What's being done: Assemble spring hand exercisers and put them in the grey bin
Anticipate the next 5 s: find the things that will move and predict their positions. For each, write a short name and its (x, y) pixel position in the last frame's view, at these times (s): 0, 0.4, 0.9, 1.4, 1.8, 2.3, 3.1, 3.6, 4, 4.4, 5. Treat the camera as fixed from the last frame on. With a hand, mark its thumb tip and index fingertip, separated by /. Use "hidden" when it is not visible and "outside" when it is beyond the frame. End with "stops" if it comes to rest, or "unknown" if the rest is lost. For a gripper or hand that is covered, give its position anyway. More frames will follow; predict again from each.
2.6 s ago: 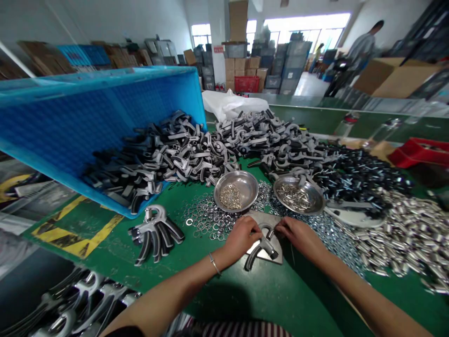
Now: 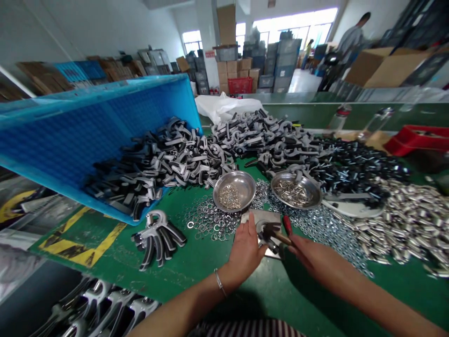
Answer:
wooden-handled claw hammer: (295, 247) (355, 270) (352, 266) (350, 263) stops
red-handled screwdriver: (288, 229) (288, 229) (300, 216) (277, 213) (263, 207) (295, 227) stops
left hand: (267, 244)/(256, 213) (256, 225)/(252, 209) (260, 240)/(258, 223) (260, 238)/(257, 225) (261, 238)/(257, 225) (241, 206)/(242, 204) (224, 193)/(224, 193) (225, 192)/(225, 193) (227, 195)/(226, 195) (226, 192)/(227, 193) (260, 226)/(258, 228)
right hand: (291, 248)/(286, 246) (328, 244)/(326, 242) (289, 218)/(292, 218) (270, 211)/(271, 215) (260, 207)/(260, 214) unknown

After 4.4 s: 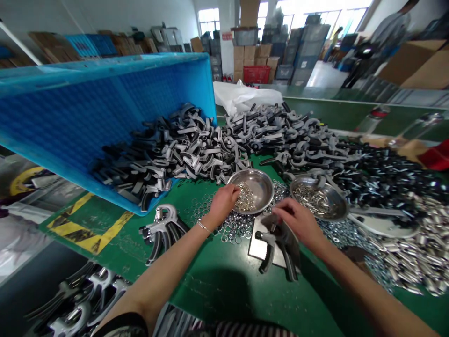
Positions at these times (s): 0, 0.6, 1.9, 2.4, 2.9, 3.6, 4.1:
left hand: (240, 193)/(240, 194) (276, 236)/(273, 236) (269, 254)/(277, 241) (269, 254)/(276, 240) (271, 251)/(277, 239) (270, 250)/(275, 241) (271, 255)/(279, 247)
right hand: (270, 208)/(269, 211) (281, 242)/(278, 240) (295, 256)/(279, 241) (294, 261)/(276, 245) (281, 239)/(281, 245) (281, 239)/(273, 241) (299, 264)/(301, 265)

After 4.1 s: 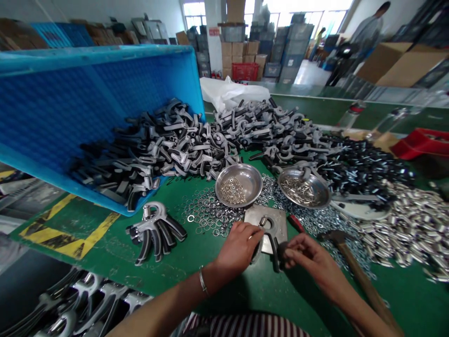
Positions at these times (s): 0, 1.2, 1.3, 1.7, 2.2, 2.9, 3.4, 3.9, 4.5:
wooden-handled claw hammer: (357, 269) (357, 269) (357, 269) (357, 269) (357, 269) (357, 266) (317, 253) (317, 252) (321, 258)
left hand: (261, 244)/(269, 235) (257, 236)/(259, 235) (257, 236)/(259, 236) (257, 236)/(259, 237) (257, 235)/(259, 236) (256, 226)/(256, 226) (254, 219)/(253, 223) (266, 211)/(266, 215) (266, 213)/(264, 216)
right hand: (287, 249)/(289, 250) (278, 243)/(264, 230) (279, 243)/(264, 230) (280, 245)/(265, 231) (279, 244)/(263, 230) (355, 276)/(358, 279) (302, 256)/(296, 258) (313, 246)/(308, 264) (309, 251)/(302, 267)

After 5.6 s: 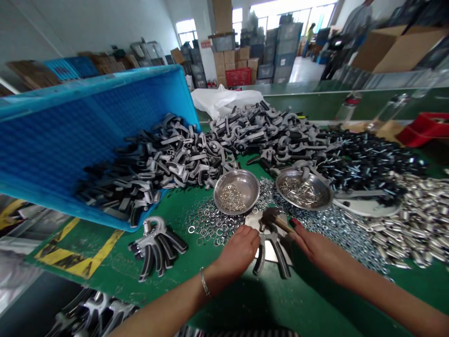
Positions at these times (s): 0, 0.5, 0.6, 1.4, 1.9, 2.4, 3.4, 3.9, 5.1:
grey and black hand exerciser: (269, 242) (267, 243) (267, 243) (267, 243) (269, 244) (271, 241) (269, 244) (268, 242) (280, 243)
wooden-handled claw hammer: (302, 242) (338, 268) (344, 275) (352, 290) stops
red-handled screwdriver: (300, 227) (300, 227) (300, 227) (294, 219) (284, 226) (300, 194) (273, 236) (293, 209) (293, 223)
left hand: (256, 244)/(257, 244) (236, 206)/(239, 205) (228, 196)/(229, 197) (227, 185)/(225, 188) (268, 258)/(266, 258) (268, 255)/(265, 257) (269, 253)/(269, 252) (261, 250)/(266, 248) (299, 260)/(296, 260)
right hand: (293, 235)/(291, 237) (341, 265)/(336, 291) (346, 273)/(346, 295) (290, 218)/(291, 220) (277, 229)/(279, 229) (295, 197)/(291, 208) (269, 230)/(268, 229) (294, 219)/(297, 217) (321, 278)/(310, 275)

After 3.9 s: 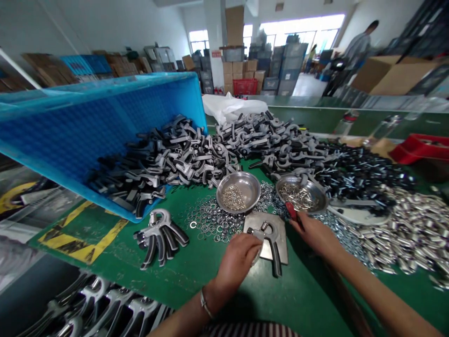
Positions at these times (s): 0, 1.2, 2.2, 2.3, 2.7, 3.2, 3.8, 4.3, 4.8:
grey and black hand exerciser: (267, 240) (279, 241) (272, 243) (272, 242) (268, 241) stops
wooden-handled claw hammer: (339, 285) (339, 285) (339, 285) (339, 285) (339, 285) (345, 297) (335, 291) (328, 289) (319, 271)
red-handled screwdriver: (292, 213) (292, 225) stops
left hand: (261, 245)/(265, 245) (295, 255)/(292, 256) (268, 233)/(267, 234) (268, 233)/(267, 233) (267, 239)/(268, 236) (258, 246)/(269, 236) (261, 246)/(268, 236) (259, 243)/(267, 234) (257, 237)/(264, 230)
right hand: (292, 221)/(294, 220) (314, 274)/(304, 272) (298, 264)/(290, 275) (300, 266)/(292, 277) (296, 272)/(290, 285) (346, 306)/(346, 299) (334, 299)/(324, 290) (326, 293)/(315, 284) (318, 279)/(309, 268)

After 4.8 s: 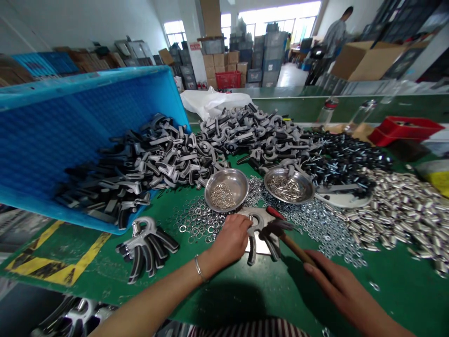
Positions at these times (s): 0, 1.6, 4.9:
grey and black hand exerciser: (258, 234) (126, 241) hidden
stack of assembled hand exercisers: (146, 245) (146, 245) (58, 307)
left hand: (248, 233)/(254, 225) (116, 247)/(115, 243) (60, 296)/(57, 295)
right hand: (308, 266)/(299, 256) (186, 248)/(183, 234) unknown

